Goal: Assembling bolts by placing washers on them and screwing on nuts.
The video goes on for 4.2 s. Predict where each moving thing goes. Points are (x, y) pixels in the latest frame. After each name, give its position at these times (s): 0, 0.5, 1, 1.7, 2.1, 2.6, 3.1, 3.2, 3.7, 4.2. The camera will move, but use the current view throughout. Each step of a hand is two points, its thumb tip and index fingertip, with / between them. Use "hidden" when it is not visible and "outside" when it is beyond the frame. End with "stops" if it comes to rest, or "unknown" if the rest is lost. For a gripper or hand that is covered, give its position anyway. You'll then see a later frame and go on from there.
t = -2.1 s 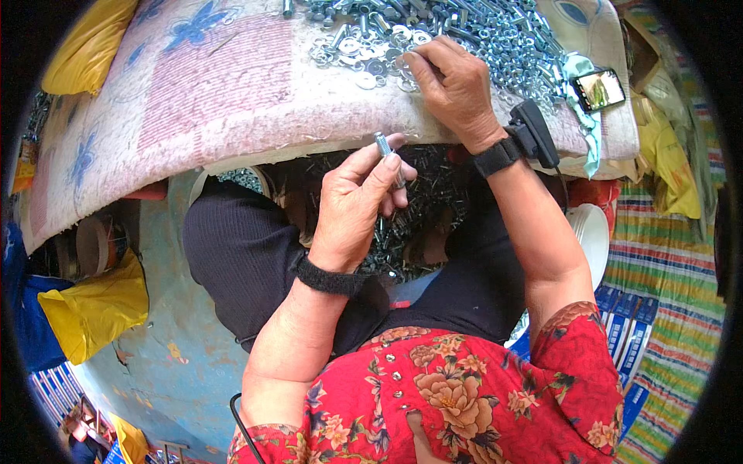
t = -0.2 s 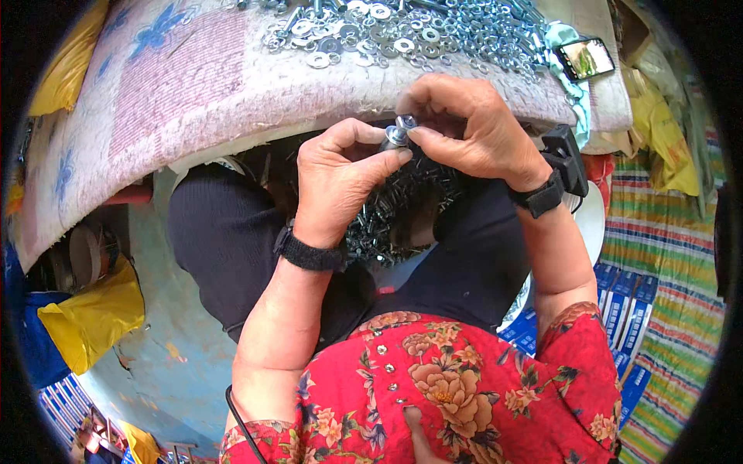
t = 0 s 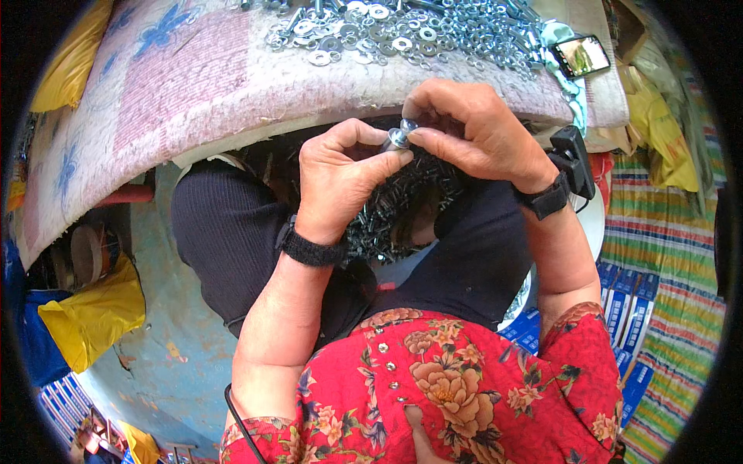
steel bolt with sleeve: (397, 138) (427, 173) (370, 140) (396, 177) hidden hidden hidden hidden hidden hidden
steel hex nut: (409, 125) (439, 169) (371, 129) hidden hidden hidden hidden hidden hidden hidden
steel bolt: hidden hidden hidden hidden hidden hidden (333, 107) (324, 111) (295, 114) (369, 115)
left hand: (405, 158)/(396, 144) (422, 184)/(415, 172) (386, 162)/(371, 152) (400, 182)/(385, 138) (399, 173)/(387, 140) (390, 169)/(381, 141) (330, 136)/(334, 117) (329, 136)/(339, 126) (302, 133)/(320, 128) (364, 136)/(371, 126)
right hand: (418, 139)/(422, 119) (435, 120)/(442, 111) (418, 237)/(390, 198) (430, 81)/(415, 61) (318, 24)/(308, 24) (327, 28)/(315, 23) (326, 113)/(333, 100) (308, 113)/(316, 99) outside (393, 79)/(376, 59)

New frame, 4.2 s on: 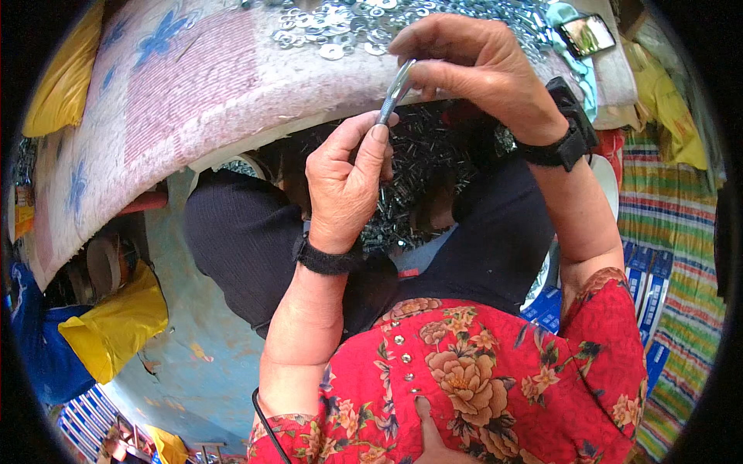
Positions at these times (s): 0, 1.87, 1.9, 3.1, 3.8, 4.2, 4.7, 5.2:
steel bolt: (387, 110) (395, 116) (396, 116) (399, 110) (417, 125) (410, 119) (421, 116) (431, 141)
steel sleeve: (402, 79) (392, 128) (393, 128) (399, 124) hidden hidden hidden hidden
flat steel washer: hidden (405, 91) (406, 91) (398, 112) (416, 130) (409, 123) (419, 121) (429, 142)
steel hex nut: hidden hidden hidden hidden hidden hidden (430, 100) (447, 127)
left hand: (384, 131)/(390, 120) (376, 131)/(397, 123) (377, 131)/(397, 123) (404, 127)/(415, 121) (417, 140)/(422, 132) (411, 136)/(418, 129) (418, 137)/(422, 125) (430, 160)/(430, 145)
right hand: (411, 76)/(392, 55) (415, 98)/(416, 87) (416, 98)/(415, 87) (428, 69)/(429, 61) (436, 134)/(450, 57) (443, 20)/(439, 8) (444, 112)/(435, 93) (446, 132)/(467, 121)

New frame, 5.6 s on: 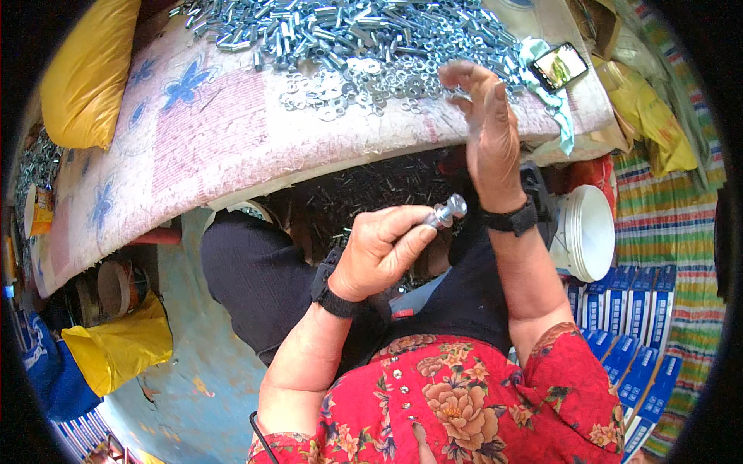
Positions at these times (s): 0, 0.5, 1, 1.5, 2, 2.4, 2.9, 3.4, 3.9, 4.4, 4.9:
steel bolt: (442, 216) (394, 191) (418, 213) (422, 228) hidden hidden hidden hidden hidden hidden hidden
flat steel washer: (442, 216) (393, 185) (419, 213) hidden hidden hidden hidden hidden hidden hidden hidden
steel hex nut: (457, 205) (400, 178) (427, 205) hidden hidden hidden hidden hidden hidden hidden hidden
steel bolt: hidden hidden hidden hidden hidden (391, 179) (368, 171) (383, 182) (352, 174) stops
steel sleeve: hidden hidden hidden hidden hidden hidden hidden (388, 169) (350, 183) stops
left hand: (425, 230)/(429, 217) (386, 201)/(403, 215) (411, 228)/(416, 237) (421, 239)/(415, 208) (412, 218)/(404, 192) (384, 195)/(385, 172) (366, 186)/(369, 169) (383, 195)/(383, 174) (359, 190)/(355, 169) stops
right hand: (501, 95)/(450, 95) (423, 188)/(405, 166) (439, 206)/(440, 194) (431, 133)/(447, 137) (418, 47)/(419, 48) (395, 177)/(392, 167) (365, 32)/(361, 24) (397, 166)/(398, 159) (343, 109)/(348, 96) (351, 116)/(354, 100) (352, 109)/(347, 99)

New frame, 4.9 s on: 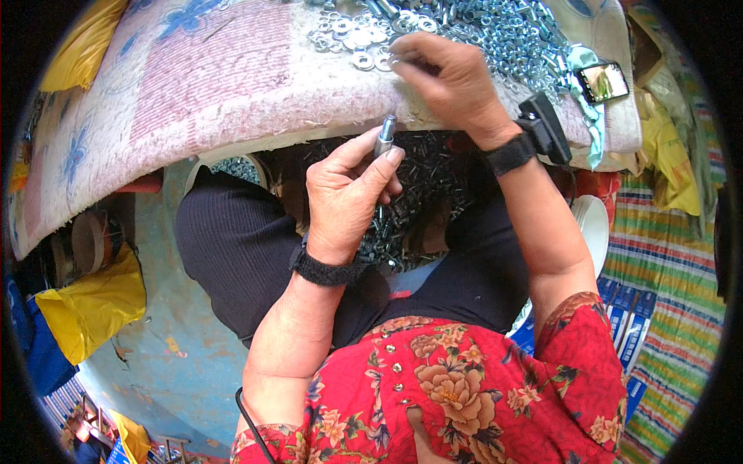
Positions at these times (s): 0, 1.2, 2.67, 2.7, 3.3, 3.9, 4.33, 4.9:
steel bolt: (385, 136) (446, 148) (451, 169) (451, 168) (451, 183) (458, 187) (425, 148) hidden
flat steel washer: (394, 60) (445, 151) (448, 170) (448, 168) (449, 184) (457, 188) (422, 153) hidden
steel hex nut: hidden hidden (465, 158) (465, 157) (468, 178) (471, 180) (428, 143) hidden
left hand: (400, 156)/(392, 130) (444, 165)/(447, 151) (442, 182)/(454, 170) (441, 182)/(453, 170) (440, 194)/(454, 186) (444, 202)/(459, 180) (414, 172)/(424, 150) (440, 213)/(444, 175)
right hand: (402, 65)/(399, 53) (495, 73)/(500, 66) (468, 173)/(467, 152) (466, 172)/(467, 150) (469, 197)/(470, 178) (514, 126)/(495, 137) (474, 185)/(474, 142) (433, 94)/(457, 104)

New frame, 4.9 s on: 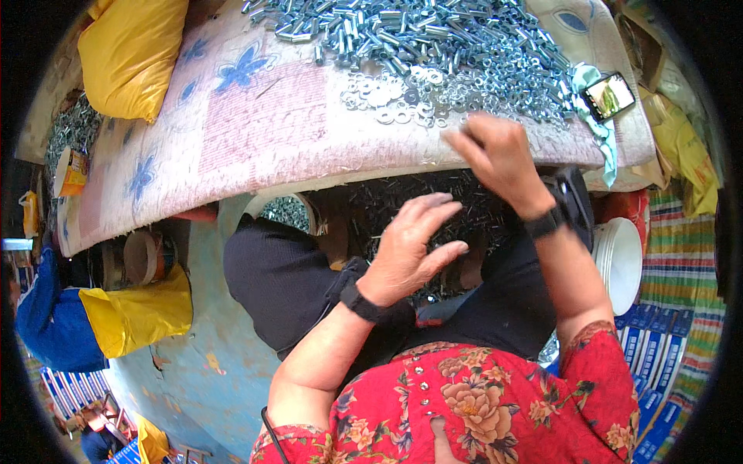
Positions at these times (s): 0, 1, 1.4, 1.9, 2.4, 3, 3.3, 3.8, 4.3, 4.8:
steel sleeve: (318, 53) (314, 57) (310, 81) (407, 155) (450, 194) (452, 213) (421, 202) (404, 202) (429, 206) (422, 200)
steel bolt: hidden hidden hidden hidden (476, 199) (461, 218) (407, 193) (398, 189) (430, 196) (424, 183)
left hand: (456, 242)/(456, 209) (309, 65)/(304, 60) (296, 87)/(317, 71) (399, 164)/(414, 145) (436, 200)/(447, 187) (449, 205)/(451, 204) (400, 182)/(415, 196) (391, 189)/(411, 181) (426, 207)/(437, 196) (421, 199)/(429, 191)
right hand: (443, 140)/(466, 145) (391, 58)/(398, 53) (430, 65)/(430, 65) (479, 147)/(466, 140) (474, 158)/(476, 158) (492, 172)/(465, 158) (439, 132)/(421, 136) (411, 113)/(411, 108) (436, 185)/(436, 173) (445, 125)/(451, 121)

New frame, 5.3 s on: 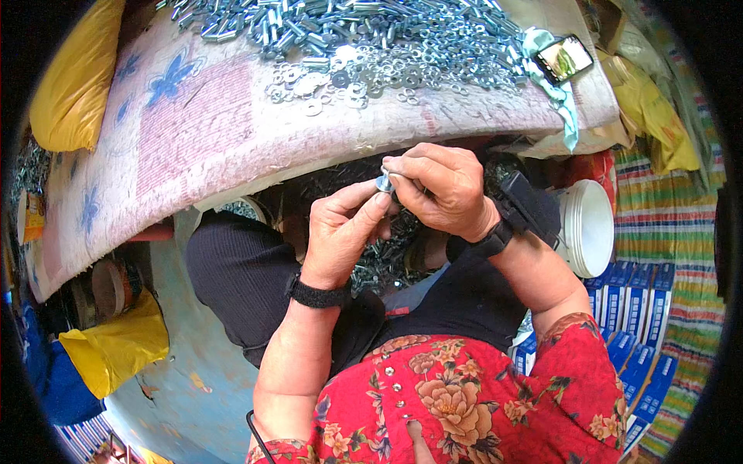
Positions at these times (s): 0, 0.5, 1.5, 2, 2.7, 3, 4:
steel bolt: (385, 183) (373, 172) (360, 177) (378, 167) (401, 207) (396, 180) hidden
flat steel washer: (384, 184) (373, 178) (360, 183) (377, 172) hidden hidden hidden
steel hex nut: hidden hidden hidden (381, 152) (392, 166) (397, 173) hidden
left hand: (385, 200)/(391, 184) (377, 195)/(379, 180) (361, 195)/(365, 181) (375, 186)/(379, 172) (407, 219)/(411, 206) (398, 212)/(402, 195) (348, 114)/(347, 88)
right hand: (393, 175)/(393, 166) (397, 117)/(396, 99) (402, 51)/(404, 43) (394, 160)/(385, 145) (410, 198)/(432, 182) (375, 289)/(375, 217) (396, 46)/(393, 30)

